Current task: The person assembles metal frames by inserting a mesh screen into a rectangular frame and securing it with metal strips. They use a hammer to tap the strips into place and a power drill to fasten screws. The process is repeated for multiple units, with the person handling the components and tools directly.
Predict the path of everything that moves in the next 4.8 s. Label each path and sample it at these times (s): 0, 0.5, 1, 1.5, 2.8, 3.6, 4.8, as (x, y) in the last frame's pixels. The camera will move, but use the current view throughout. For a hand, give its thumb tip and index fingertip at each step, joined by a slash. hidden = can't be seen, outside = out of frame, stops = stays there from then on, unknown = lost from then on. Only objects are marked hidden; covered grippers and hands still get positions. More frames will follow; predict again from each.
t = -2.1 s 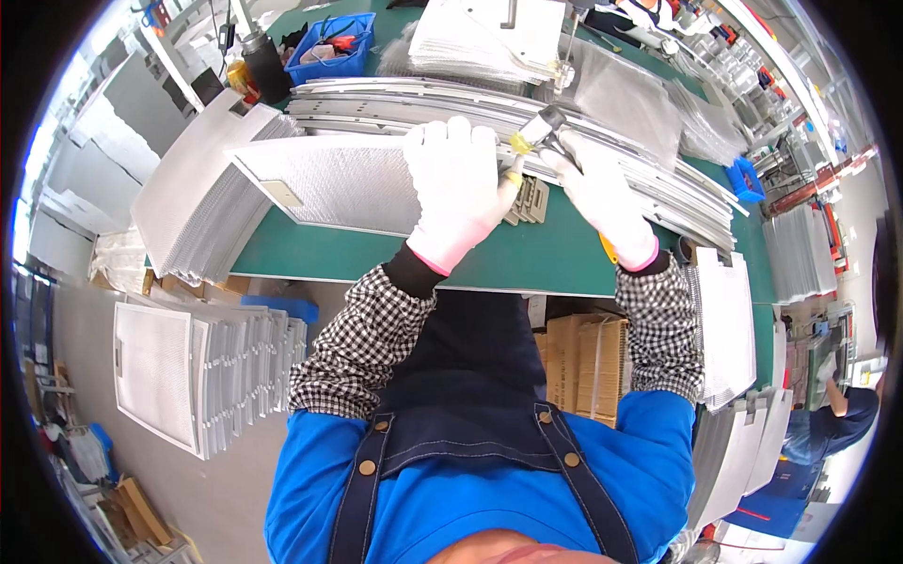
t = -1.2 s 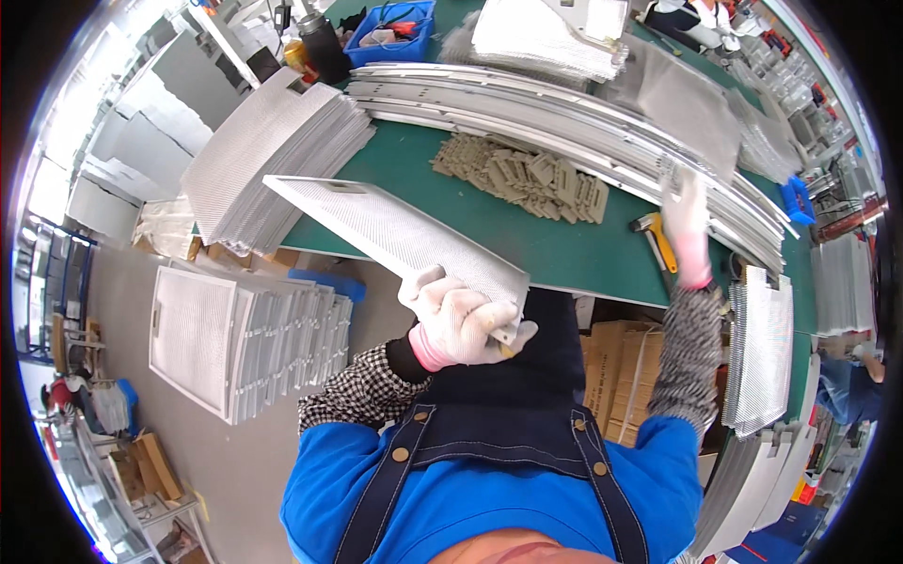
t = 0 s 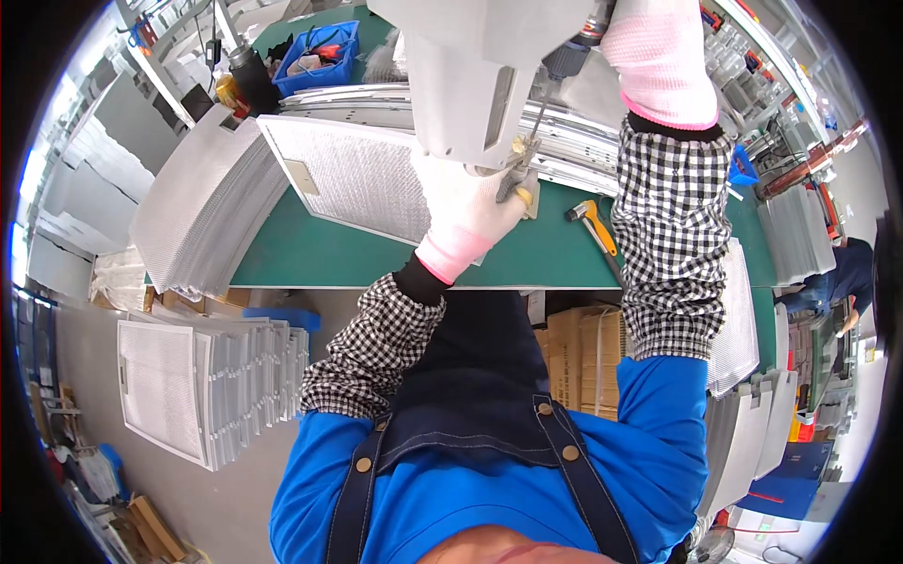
orange power drill with gray attachment: (508, 42) (616, 89) (570, 19) (636, 70) (548, 19) hidden hidden
black corded electric screwdriver: (643, 241) (643, 241) (643, 241) (643, 241) (643, 241) (669, 198) (675, 166)
left hand: (521, 182)/(518, 152) (515, 197)/(512, 176) (528, 193)/(514, 170) (517, 199)/(516, 183) (522, 187)/(518, 178) (535, 185)/(531, 173) (528, 193)/(534, 184)
right hand: outside outside outside (562, 14)/outside outside (655, 214)/(664, 194) (774, 201)/(688, 99)

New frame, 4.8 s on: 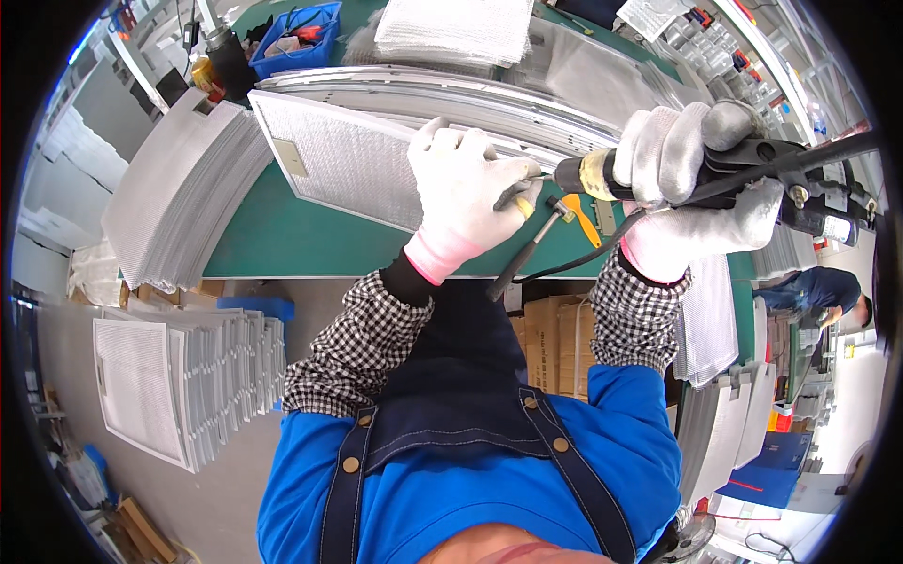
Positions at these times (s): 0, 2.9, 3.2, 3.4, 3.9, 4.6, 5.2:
framed metal mesh filter: (360, 164) (430, 268) (450, 265) (444, 264) (438, 268) (446, 278) (402, 302)
orange power drill with gray attachment: hidden hidden (504, 22) (469, 28) (424, 71) (443, 90) (523, 184)
black corded electric screwdriver: (691, 176) (600, 217) stops
left hand: (523, 185)/(530, 177) (351, 235)/(331, 188) (416, 240)/(422, 204) (422, 232)/(424, 206) (408, 238)/(419, 204) (423, 245)/(415, 226) (422, 251)/(419, 234)

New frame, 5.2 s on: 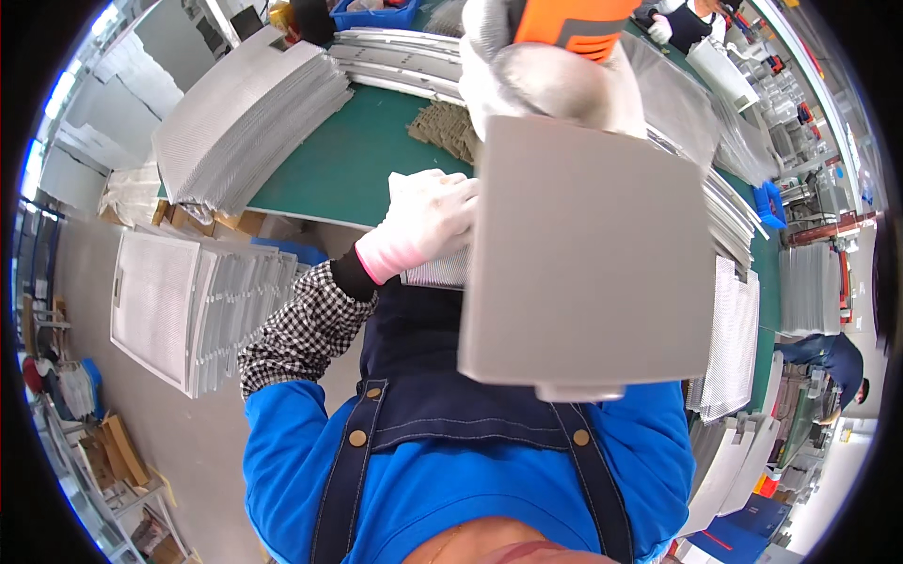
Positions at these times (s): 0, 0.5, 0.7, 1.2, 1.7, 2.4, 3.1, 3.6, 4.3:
framed metal mesh filter: (443, 268) (483, 227) (448, 228) (130, 284) (154, 284) (151, 270) stops
orange power drill with gray attachment: (578, 183) (546, 35) outside outside stops
notched silver mesh sheet stack: hidden hidden hidden (224, 104) (224, 104) (233, 101) (454, 181) (528, 225) (520, 223)
fine gray mesh sheet: hidden hidden hidden (647, 98) (688, 113) (745, 122) (623, 194) (537, 238) hidden
coarse silver mesh sheet: hidden hidden hidden hidden hidden hidden hidden (575, 24) (595, 26)
left hand: (476, 217)/(477, 201) (411, 190)/(383, 155) (347, 211)/(351, 210) (87, 330)/(86, 328) (102, 317)/(98, 331) (299, 28)/(291, 13) (348, 59)/(397, 55) (470, 100)/(512, 115) (465, 111)/(501, 125)
right hand: (485, 42)/(489, 42) outside (683, 42)/(692, 21) (699, 145)/(707, 141) (703, 152)/(715, 159) (778, 183)/(770, 170) (690, 210)/(683, 203) (597, 239)/(590, 226) (618, 43)/(634, 41)

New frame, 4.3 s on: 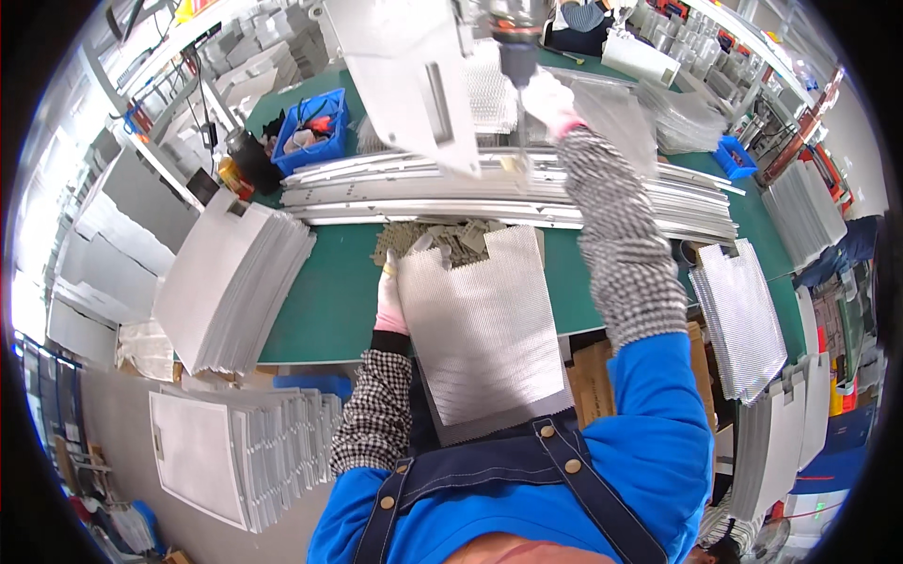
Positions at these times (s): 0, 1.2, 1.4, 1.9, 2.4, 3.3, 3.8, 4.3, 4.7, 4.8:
coarse silver mesh sheet: (487, 87) (451, 279) (486, 343) hidden hidden hidden hidden hidden hidden hidden
fine gray mesh sheet: hidden hidden hidden hidden (604, 121) (609, 114) (611, 120) (638, 107) (517, 320) (502, 337)
right hand: (521, 88)/(538, 73) (524, 252)/(523, 228) (554, 328)/(548, 311) (553, 332)/(549, 317) (646, 141)/(672, 137) (662, 138)/(674, 118) (645, 151)/(676, 143) (677, 125)/(684, 116) (587, 310)/(583, 290) (567, 323)/(563, 303)

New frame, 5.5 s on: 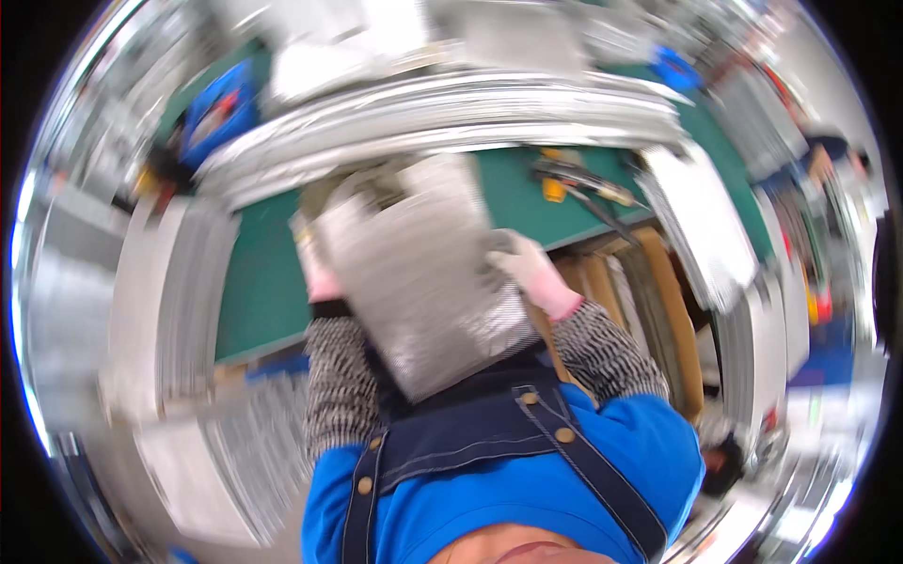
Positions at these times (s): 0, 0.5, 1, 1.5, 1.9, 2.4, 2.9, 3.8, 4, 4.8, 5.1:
notched silver mesh sheet stack: (423, 275) (413, 259) (415, 266) (425, 276) (395, 242) (354, 254) (404, 222) (408, 251) (438, 302) (434, 289) (435, 298)
coarse silver mesh sheet: (705, 223) (719, 216) (550, 195) (407, 295) hidden hidden hidden hidden hidden hidden hidden
gray plastic handle piece: hidden hidden hidden hidden hidden hidden hidden hidden hidden (503, 145) (410, 190)
left hand: (295, 232)/(323, 210) (288, 212)/(316, 197) (285, 223)/(318, 203) (283, 218)/(347, 185) (234, 228)/(281, 181) (157, 260)/(165, 202) (250, 232)/(274, 198) (260, 246)/(282, 193) (331, 293)/(374, 229) (329, 244)/(373, 212) (331, 240)/(379, 209)
right hand: (492, 255)/(483, 240) (684, 229)/(698, 205) (630, 206)/(631, 183) (498, 250)/(483, 231) (486, 244)/(489, 195) (459, 242)/(447, 217) (463, 238)/(454, 216) (494, 282)/(486, 260) (502, 328)/(498, 315) (498, 162)/(501, 145) (431, 190)/(422, 181)

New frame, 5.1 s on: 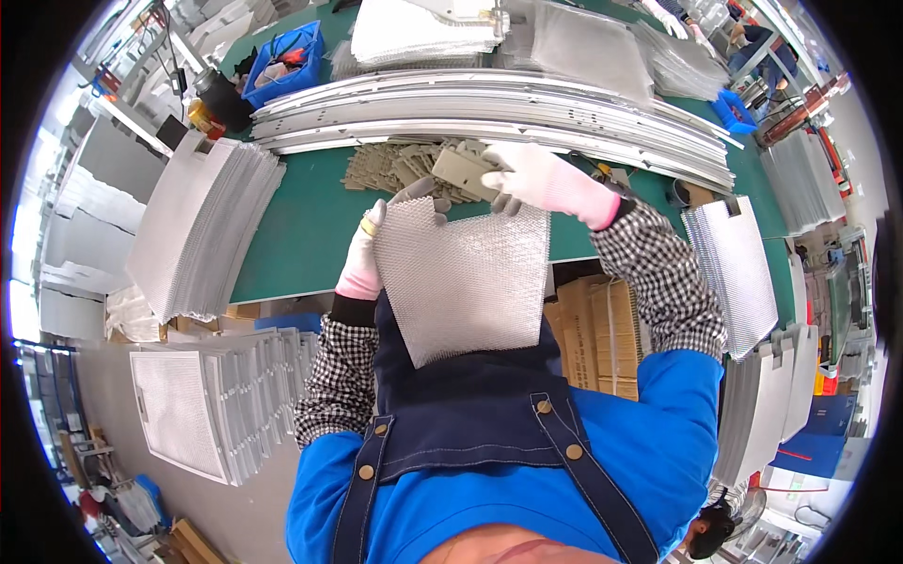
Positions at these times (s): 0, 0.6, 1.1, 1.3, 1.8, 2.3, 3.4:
notched silver mesh sheet stack: (466, 282) (471, 274) (484, 282) (480, 282) (472, 277) (469, 284) (462, 266)
gray plastic handle piece: (464, 172) (439, 188) (441, 190) (437, 194) (447, 188) (470, 205) (439, 201)
left hand: (378, 200)/(429, 185) (399, 205)/(386, 165) (425, 215)/(418, 200) (422, 215)/(411, 198) (410, 192)/(414, 171) (455, 218)/(465, 184) (411, 214)/(413, 176)
right hand: (485, 176)/(477, 167) (463, 187)/(457, 181) (473, 193)/(463, 182) (467, 192)/(455, 184) (489, 204)/(467, 169) (500, 212)/(489, 191) (525, 144)/(512, 124)

